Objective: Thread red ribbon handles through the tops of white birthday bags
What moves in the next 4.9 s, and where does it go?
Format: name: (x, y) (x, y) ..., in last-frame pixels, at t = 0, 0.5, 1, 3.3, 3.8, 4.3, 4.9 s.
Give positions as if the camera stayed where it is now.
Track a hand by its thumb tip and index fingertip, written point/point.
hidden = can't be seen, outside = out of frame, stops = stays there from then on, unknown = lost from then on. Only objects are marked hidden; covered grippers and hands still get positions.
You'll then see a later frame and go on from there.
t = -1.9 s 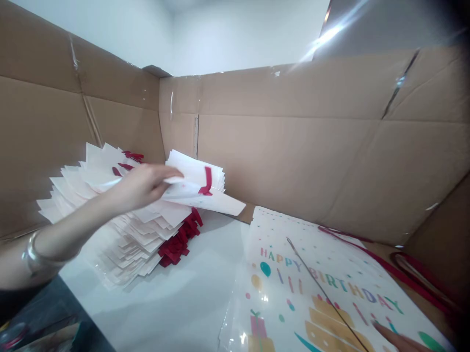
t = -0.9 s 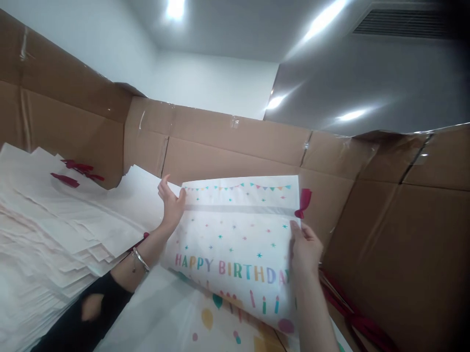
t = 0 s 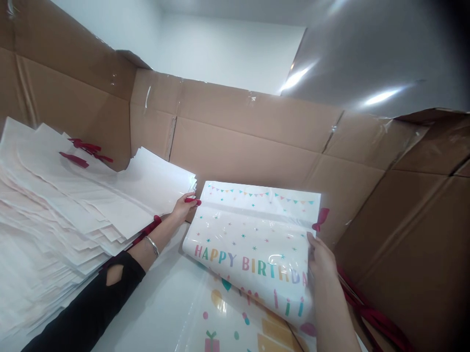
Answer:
white birthday bag with red ribbon: (253, 249) (253, 250) (252, 251) (109, 187) (182, 204) stops
white birthday bag: (242, 328) (242, 328) (242, 328) (242, 328) (242, 328) (273, 317) (261, 310)
thin metal threading wire: (279, 310) (279, 310) (279, 310) (279, 310) (325, 324) (370, 337) (394, 351)
left hand: (199, 201)/(195, 194) (197, 201)/(197, 198) (197, 199)/(198, 199) (68, 205)/(82, 188) (196, 282)/(212, 263) (216, 276)/(222, 254) (211, 252)/(208, 244)
right hand: (304, 235)/(307, 233) (305, 234)/(307, 232) (305, 233)/(306, 231) (249, 267)/(245, 259) unknown

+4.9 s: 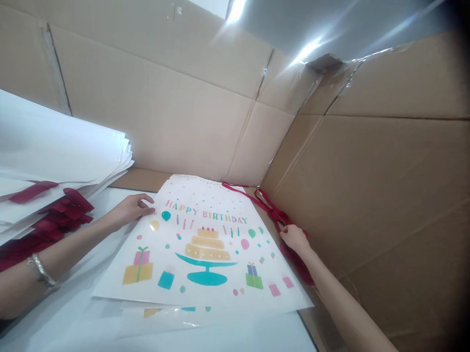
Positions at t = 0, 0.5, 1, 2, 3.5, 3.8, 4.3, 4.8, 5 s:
white birthday bag: (206, 238) (184, 250) (183, 232) (181, 206) (191, 240) (195, 249) (195, 249) (195, 249) (201, 249)
thin metal threading wire: (281, 227) (290, 221) (339, 182) (253, 229) (245, 237) (241, 233) (253, 228) (270, 235) (274, 252)
red ribbon: hidden (292, 231) (307, 208) (214, 221) (229, 221) (218, 242) (184, 250) (145, 260) (175, 251)
red ribbon: hidden hidden (273, 235) (249, 238) (224, 202) (215, 200) (220, 207) (227, 207) (227, 207)
left hand: (156, 211)/(153, 206) (122, 225)/(139, 224) unknown
right hand: (277, 231)/(281, 235) (288, 216)/(290, 222) (314, 174)/(310, 177) (247, 224)/(245, 224) (229, 216)/(224, 219) (224, 212)/(218, 215) (241, 224)/(238, 220) (257, 212)/(254, 208) (254, 225)/(248, 217)

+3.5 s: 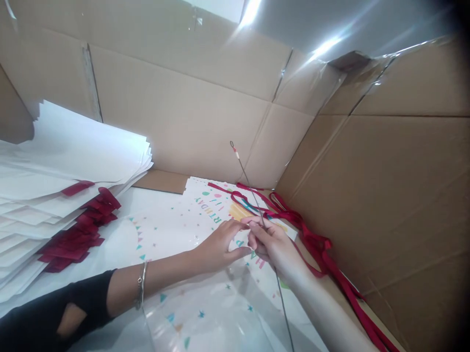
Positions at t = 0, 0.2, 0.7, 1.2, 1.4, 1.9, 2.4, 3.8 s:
white birthday bag: (209, 240) (214, 248) (214, 248) (214, 248) (219, 249) (203, 277) (218, 268) (220, 254)
thin metal threading wire: (267, 240) (262, 236) (270, 232) (288, 240) (294, 258) (254, 244) (272, 223) (266, 231)
red ribbon: (250, 223) (238, 243) (205, 249) (170, 255) (194, 249) (186, 294) (203, 265) (209, 236)
red ribbon: (246, 203) (236, 200) (235, 208) (247, 223) stops
left hand: (249, 248)/(250, 237) (237, 247)/(233, 258) unknown
right hand: (251, 217)/(243, 221) (244, 214)/(237, 216) (256, 226)/(253, 222) (273, 215)/(270, 211) (272, 228)/(265, 219) (253, 243)/(247, 239) (271, 223)/(268, 222) (272, 241)/(264, 236)

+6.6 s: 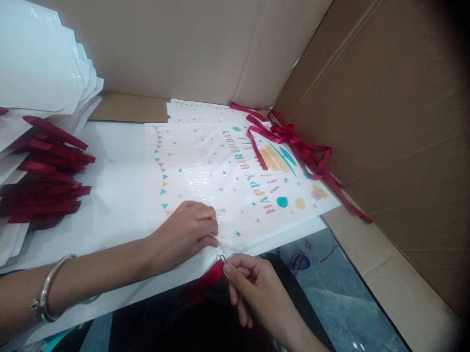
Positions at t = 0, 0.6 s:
left hand: (219, 238)/(211, 240) (218, 243)/(208, 250)

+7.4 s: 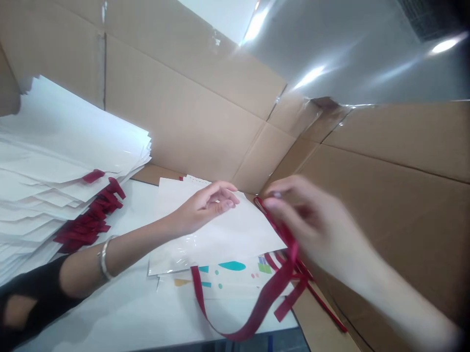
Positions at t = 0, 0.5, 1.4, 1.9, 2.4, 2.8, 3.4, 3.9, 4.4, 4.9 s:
white birthday bag: (217, 230) (217, 230) (217, 230) (217, 230) (217, 230) (217, 230) (217, 230) (217, 230) (216, 226) (219, 219)
thin metal threading wire: hidden (252, 227) (286, 254) (279, 260) (287, 270) (389, 311) hidden (393, 277) (223, 303) (219, 284)
red ribbon: hidden (249, 275) (221, 258) (228, 259) (227, 274) (324, 284) outside outside (211, 313) (206, 294)
left hand: (231, 204)/(235, 196) (238, 217)/(231, 213) (241, 231)/(245, 224) (236, 235)/(253, 211) (253, 257)/(253, 261) (363, 320)/(330, 344) outside outside (205, 275)/(205, 266) (207, 263)/(201, 271)

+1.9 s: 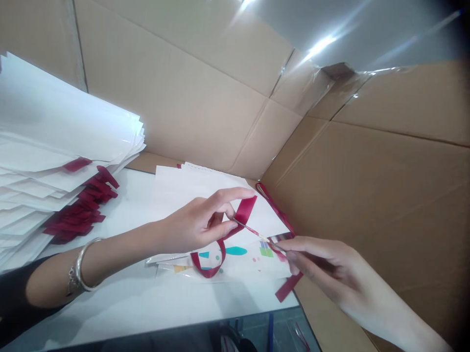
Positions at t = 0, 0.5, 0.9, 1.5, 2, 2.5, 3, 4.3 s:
white birthday bag: (206, 196) (206, 196) (206, 196) (206, 196) (206, 196) (212, 214) (215, 206) (200, 210)
thin metal threading wire: (279, 248) (288, 260) (434, 322) hidden (426, 270) (222, 289) (218, 271) (226, 292)
red ribbon: (222, 249) (221, 266) (338, 282) hidden outside (209, 300) (204, 281) (209, 311)
left hand: (231, 223)/(250, 195) (249, 247)/(250, 250) unknown
right hand: (287, 254)/(270, 255) (297, 271)/(282, 268) (414, 336)/(371, 310) unknown

